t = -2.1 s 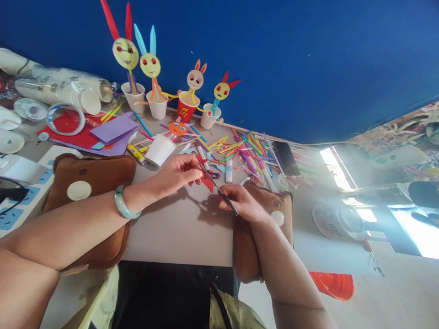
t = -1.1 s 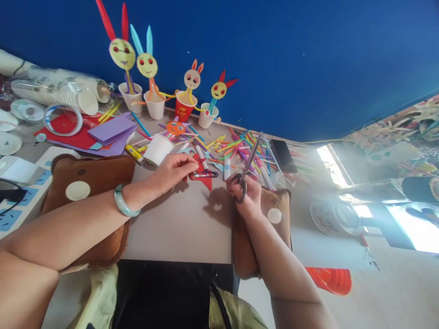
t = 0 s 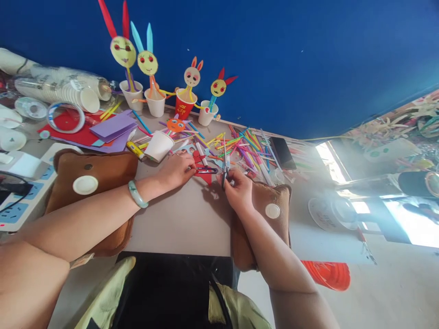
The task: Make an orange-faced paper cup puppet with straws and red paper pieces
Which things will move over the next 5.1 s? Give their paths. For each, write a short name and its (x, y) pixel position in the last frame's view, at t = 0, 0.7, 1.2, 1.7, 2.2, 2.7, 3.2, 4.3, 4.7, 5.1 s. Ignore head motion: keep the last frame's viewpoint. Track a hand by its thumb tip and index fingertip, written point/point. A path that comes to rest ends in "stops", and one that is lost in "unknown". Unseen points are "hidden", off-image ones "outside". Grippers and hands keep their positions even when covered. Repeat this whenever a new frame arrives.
black-handled scissors: (225, 166) (233, 166) (230, 166) (228, 164) (221, 168) (234, 164) (228, 182) (242, 169) (246, 166) (229, 170)
small red paper piece: (197, 160) hidden hidden (206, 165) (214, 173) (221, 173) (208, 177) (212, 172) (213, 170) (217, 178)
light blue paper face cutout: (187, 150) hidden hidden (199, 168) (216, 163) stops
left hand: (194, 168)/(193, 172) (194, 156)/(195, 163) (195, 155)/(197, 162) (206, 159)/(206, 160) (213, 169)/(214, 172) (212, 165)/(209, 167) (212, 169)/(206, 166) (214, 171)/(208, 172) (215, 169)/(208, 171) (215, 177)/(211, 178)
right hand: (218, 174)/(224, 182) (222, 172)/(231, 182) (222, 174)/(230, 182) (220, 174)/(223, 176) (217, 178)/(221, 180) (222, 171)/(226, 176) (223, 182)/(225, 185) (229, 172)/(228, 166) (226, 174)/(225, 175) (216, 178)/(217, 179)

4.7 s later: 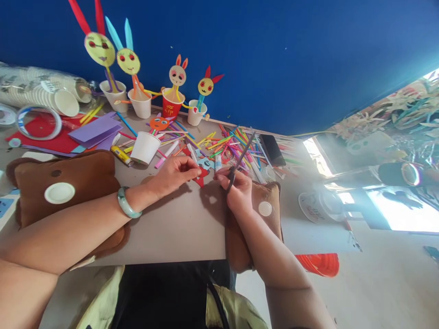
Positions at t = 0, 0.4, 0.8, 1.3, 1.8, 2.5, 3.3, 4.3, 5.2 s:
black-handled scissors: (236, 166) (220, 171) (218, 172) (221, 170) (224, 168) (218, 171) (218, 172) (211, 184) (210, 184)
small red paper piece: (203, 173) (208, 180) (209, 182) (208, 180) (203, 173) (206, 183) (207, 180) (196, 168) (195, 171)
left hand: (205, 172)/(199, 174) (205, 179)/(202, 180) (207, 184)/(202, 182) (208, 185)/(208, 183) (205, 173)/(202, 176) (205, 182)/(203, 185) (206, 182)/(205, 183) (196, 167)/(193, 168) (195, 171)/(192, 173)
right hand: (217, 176)/(216, 176) (207, 181)/(208, 181) (205, 183)/(210, 185) (208, 180)/(213, 183) (211, 178)/(214, 182) (206, 182)/(211, 183) (205, 182)/(210, 184) (205, 196)/(215, 200) (211, 196)/(219, 201)

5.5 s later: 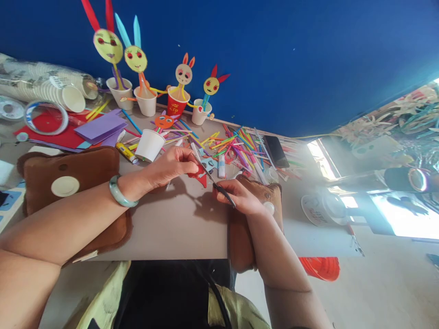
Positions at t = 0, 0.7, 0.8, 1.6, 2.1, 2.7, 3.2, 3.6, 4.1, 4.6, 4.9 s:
black-handled scissors: (213, 183) (217, 177) (217, 176) (217, 176) (220, 176) (215, 180) stops
small red paper piece: (200, 170) (200, 161) (200, 162) (210, 187) (211, 184) (204, 168) stops
left hand: (199, 169)/(197, 171) (202, 160)/(197, 162) (202, 160)/(197, 163) (210, 188)/(207, 190) (212, 186)/(209, 187) (205, 168)/(200, 171) (202, 167)/(198, 170) stops
right hand: (215, 195)/(223, 200) (216, 191)/(222, 196) (215, 189)/(221, 195) (207, 186)/(214, 188) (208, 182)/(215, 189) (208, 191)/(218, 195) (213, 194)/(222, 198) stops

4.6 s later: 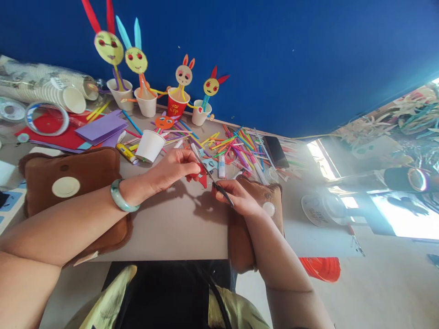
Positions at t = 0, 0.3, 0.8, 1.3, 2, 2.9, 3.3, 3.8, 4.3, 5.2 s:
black-handled scissors: (213, 181) (213, 181) (213, 182) (218, 176) (215, 178) (221, 173) (212, 179) stops
small red paper piece: (201, 169) (201, 169) (201, 169) (202, 169) (210, 190) (205, 169) (203, 166) stops
left hand: (202, 169)/(198, 171) (201, 169)/(198, 172) (201, 169)/(198, 171) (203, 169)/(198, 172) (209, 191)/(206, 192) (207, 169)/(203, 173) (204, 165)/(199, 167) stops
right hand: (213, 194)/(223, 199) (213, 194)/(223, 199) (213, 194)/(225, 198) (214, 186)/(223, 195) (207, 188)/(216, 193) (216, 186)/(219, 190) (209, 192)/(215, 197) stops

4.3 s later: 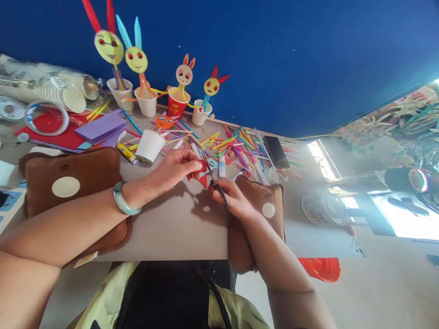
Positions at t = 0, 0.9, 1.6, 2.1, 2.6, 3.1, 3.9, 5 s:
black-handled scissors: (212, 178) (212, 178) (219, 176) (220, 176) (221, 174) (220, 174) (212, 179) (212, 180)
small red paper piece: (202, 166) (202, 166) (211, 187) (210, 184) (212, 183) (206, 169) (204, 169) (202, 170)
left hand: (203, 165)/(198, 168) (203, 165)/(198, 168) (214, 187)/(207, 192) (212, 180)/(207, 184) (217, 186)/(210, 186) (206, 168)/(202, 172) (202, 167)/(199, 169) (201, 168)/(197, 169)
right hand: (210, 192)/(216, 198) (210, 191)/(217, 198) (210, 185)/(215, 188) (210, 185)/(216, 188) (211, 183)/(216, 186) (215, 186)/(217, 192) (212, 193)/(217, 198) (212, 195)/(217, 199)

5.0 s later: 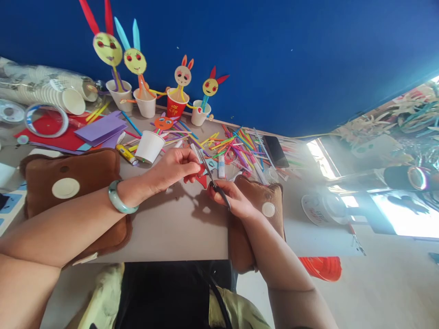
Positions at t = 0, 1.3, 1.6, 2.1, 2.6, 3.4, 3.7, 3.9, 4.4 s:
black-handled scissors: (212, 180) (212, 185) (211, 184) (212, 185) (227, 169) (223, 172) (219, 176) (215, 173) (214, 174)
small red paper piece: (201, 170) (200, 173) (200, 174) (200, 174) (205, 174) (208, 181) stops
left hand: (200, 169)/(196, 169) (199, 175)/(197, 175) (199, 175)/(196, 175) (199, 175)/(196, 176) (208, 173)/(202, 176) (207, 174)/(205, 181) (207, 178)/(207, 179) (205, 182)/(209, 179) (208, 182)/(205, 181)
right hand: (212, 195)/(217, 199) (214, 200)/(220, 201) (213, 200)/(220, 201) (212, 199)/(219, 202) (225, 177)/(216, 189) (213, 182)/(217, 185) (209, 184)/(215, 186) stops

